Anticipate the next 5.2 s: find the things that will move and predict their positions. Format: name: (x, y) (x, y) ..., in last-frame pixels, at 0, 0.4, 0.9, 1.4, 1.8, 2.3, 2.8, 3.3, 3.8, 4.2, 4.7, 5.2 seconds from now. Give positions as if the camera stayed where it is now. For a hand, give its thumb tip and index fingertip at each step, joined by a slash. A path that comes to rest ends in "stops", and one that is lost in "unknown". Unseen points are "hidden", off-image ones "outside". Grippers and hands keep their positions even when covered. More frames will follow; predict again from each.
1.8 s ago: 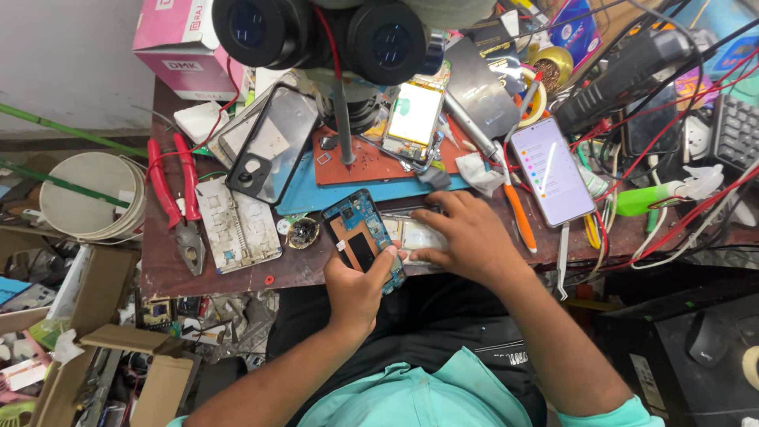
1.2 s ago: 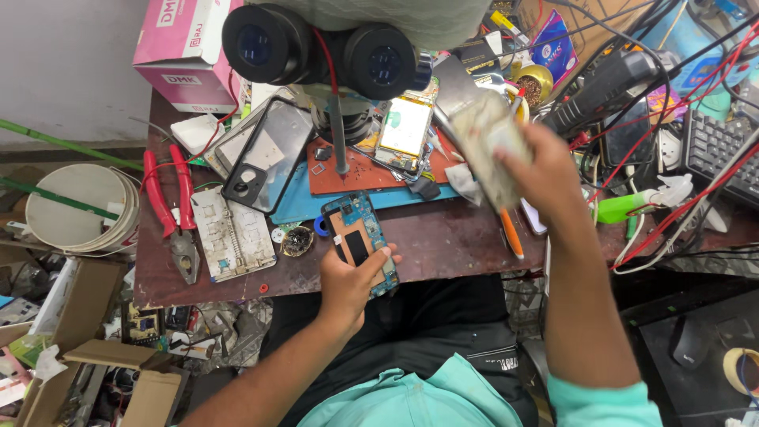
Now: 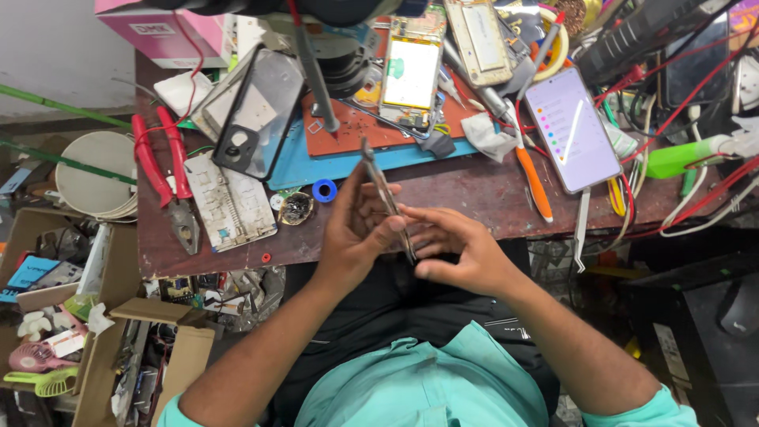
copper-backed phone display panel: (387, 202) (366, 205) (372, 202) (370, 212) (371, 217) (378, 214) (377, 209) (382, 217) (389, 217) (393, 218) (392, 221) (372, 211)
narrow blue phone motherboard: (391, 202) (374, 199) (377, 199) (376, 210) (380, 206) (385, 204) (385, 201) (386, 202) (393, 205) (397, 207) (396, 208) (387, 206)
small thin silvery strip: hidden hidden hidden hidden hidden hidden hidden (403, 229) (396, 217) (397, 219) (396, 221) (426, 200)
left hand: (398, 223)/(368, 162) (378, 211)/(367, 166) (376, 205)/(366, 172) (378, 216)/(373, 180) (375, 211)/(376, 181) (377, 210)/(382, 177) (376, 205)/(379, 176) (384, 218)/(379, 177) (395, 226)/(384, 182) (399, 232)/(386, 183) (397, 232)/(386, 183) (371, 210)/(383, 180)
right hand: (420, 259)/(408, 213) (415, 259)/(405, 232) (426, 240)/(415, 223) (424, 265)/(417, 235) (474, 224)/(483, 224) (524, 203)/(535, 203) (512, 238)/(506, 228) (419, 239)/(415, 227) (404, 233)/(403, 220) (403, 237)/(404, 224) (405, 234)/(399, 228) (439, 208)/(434, 191)

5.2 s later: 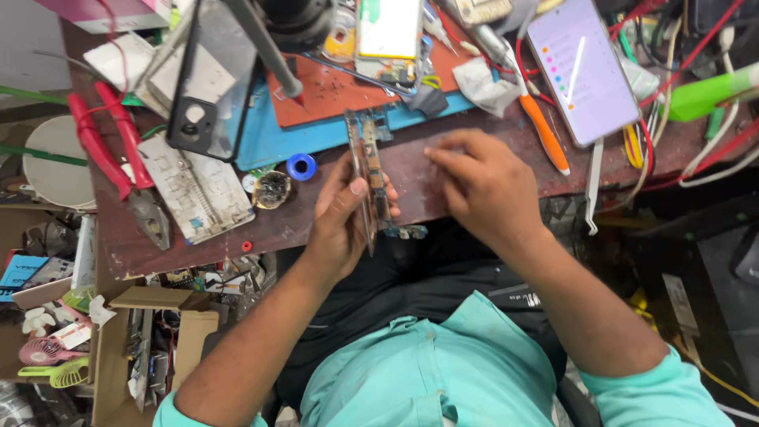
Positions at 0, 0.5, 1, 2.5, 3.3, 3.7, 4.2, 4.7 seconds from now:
copper-backed phone display panel: (361, 185) (355, 181) (373, 189) (403, 145) (403, 147) (409, 143) (416, 145) (419, 144)
narrow blue phone motherboard: (377, 178) (420, 133) (409, 8) (443, 60) stops
small thin silvery strip: (421, 168) (456, 142) stops
left hand: (358, 184)/(371, 149) (334, 165)/(379, 142) (320, 157)/(400, 154) (394, 177)/(378, 120) (394, 178)/(381, 120) (397, 181)/(384, 123) (401, 185)/(391, 125) (403, 185)/(394, 126)
right hand: (436, 175)/(429, 157) (457, 188)/(453, 167) (426, 47)/(430, 16) (447, 189)/(435, 143) (450, 189)/(441, 153) (449, 190)/(448, 124) (452, 193)/(451, 126) (454, 193)/(453, 126)

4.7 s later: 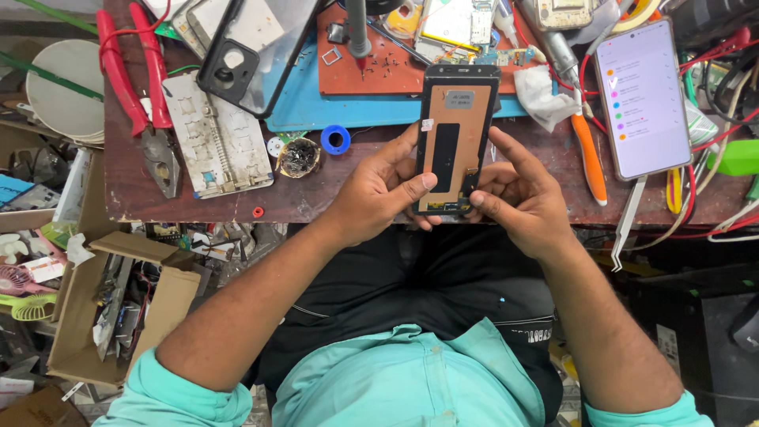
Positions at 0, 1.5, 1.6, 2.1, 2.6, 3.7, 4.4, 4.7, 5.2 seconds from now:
copper-backed phone display panel: (455, 140) outside outside (255, 13) stops
narrow blue phone motherboard: (500, 57) (502, 9) outside (468, 211) (455, 198) stops
left hand: (430, 179)/(431, 116) (275, 108)/(211, 23) (279, 109)/(216, 23) (441, 236)/(447, 168) (430, 204)/(424, 178) (426, 209)/(429, 175) (398, 205)/(424, 150) (415, 206)/(429, 156) (412, 206)/(427, 165)
right hand: (477, 199)/(491, 129) (516, 74)/(518, 48) (521, 105)/(527, 78) (528, 246)/(509, 236) (506, 221)/(490, 186) (481, 213)/(483, 186) (487, 212)/(487, 186) (495, 209)/(498, 183) (489, 213)/(491, 187)

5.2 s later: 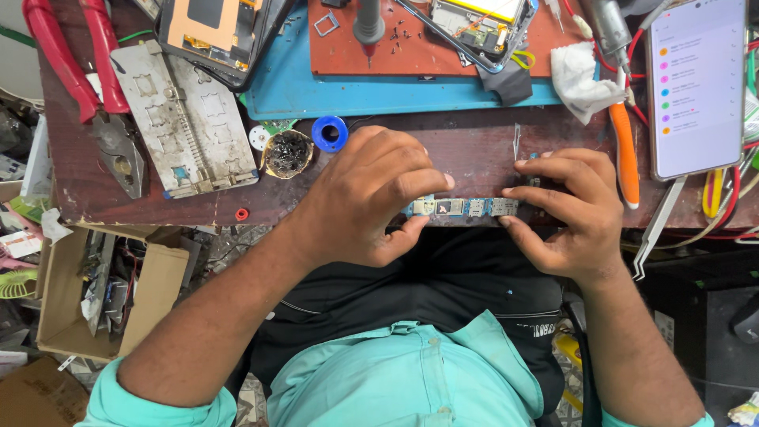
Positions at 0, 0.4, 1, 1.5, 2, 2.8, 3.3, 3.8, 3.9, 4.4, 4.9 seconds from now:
narrow blue phone motherboard: (465, 206) (462, 205) (461, 207) (460, 204) (456, 205) (447, 198) (447, 198) (447, 198) (447, 198) (447, 198) (462, 182)
left hand: (421, 216)/(443, 180) (416, 208)/(442, 174) (418, 215)/(439, 178) (416, 209)/(444, 172) (412, 206)/(451, 168) (454, 361)/(429, 327) (458, 346)/(430, 330) (420, 322)/(419, 312) (433, 323)/(426, 307) (476, 308)/(466, 291) (438, 200)/(435, 146)
right hand: (505, 219)/(510, 193) (501, 220)/(508, 194) (502, 221)/(505, 194) (499, 219)/(505, 192) (495, 223)/(502, 192) (489, 217)/(498, 196) (488, 219)/(496, 197) (487, 217)/(495, 196) (486, 216)/(495, 195) (488, 209)/(495, 190) (504, 187)/(508, 176)

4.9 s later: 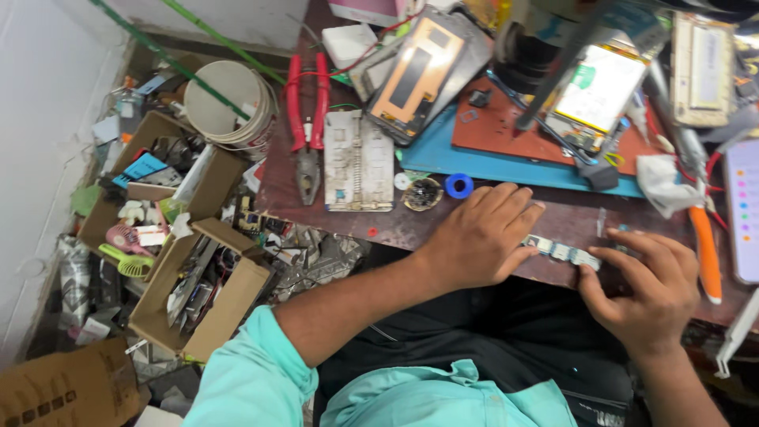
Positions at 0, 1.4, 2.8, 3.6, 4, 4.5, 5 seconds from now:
narrow blue phone motherboard: (553, 249) (547, 253) (551, 248) (551, 249) (554, 249) (550, 249) (538, 243)
left hand: (532, 257)/(538, 211) (524, 255)/(537, 217) (533, 253)/(541, 224) (533, 275)/(548, 216) (529, 272)/(552, 210) (506, 237)/(558, 203) (515, 245)/(556, 211)
right hand: (591, 262)/(597, 252) (620, 268)/(655, 252) (597, 251)/(611, 230) (739, 227)/outside (655, 239)/(693, 245) (542, 257)/(558, 241) (543, 250)/(554, 238)

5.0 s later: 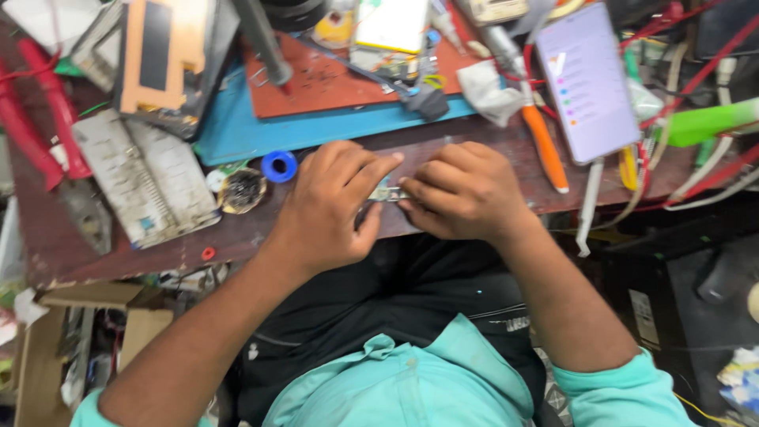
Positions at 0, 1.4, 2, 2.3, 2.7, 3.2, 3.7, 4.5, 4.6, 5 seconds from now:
narrow blue phone motherboard: (397, 192) (407, 181) (392, 176) (395, 176) (398, 177) (400, 187) (394, 190) (388, 188) (388, 189) (399, 193)
left hand: (373, 205)/(395, 156) (375, 195)/(379, 164) (371, 200)/(392, 182) (376, 205)/(392, 187) (380, 198)/(391, 177) (380, 195)/(385, 171) (376, 203)/(380, 175) stops
right hand: (403, 198)/(407, 183) (595, 141)/(587, 121) (405, 188)/(403, 174) (406, 191)/(405, 175) (405, 192)/(404, 174) (401, 200)/(407, 185) (406, 203)/(398, 187) (406, 202)/(395, 186) (407, 205)/(397, 187) (583, 100)/(616, 44)

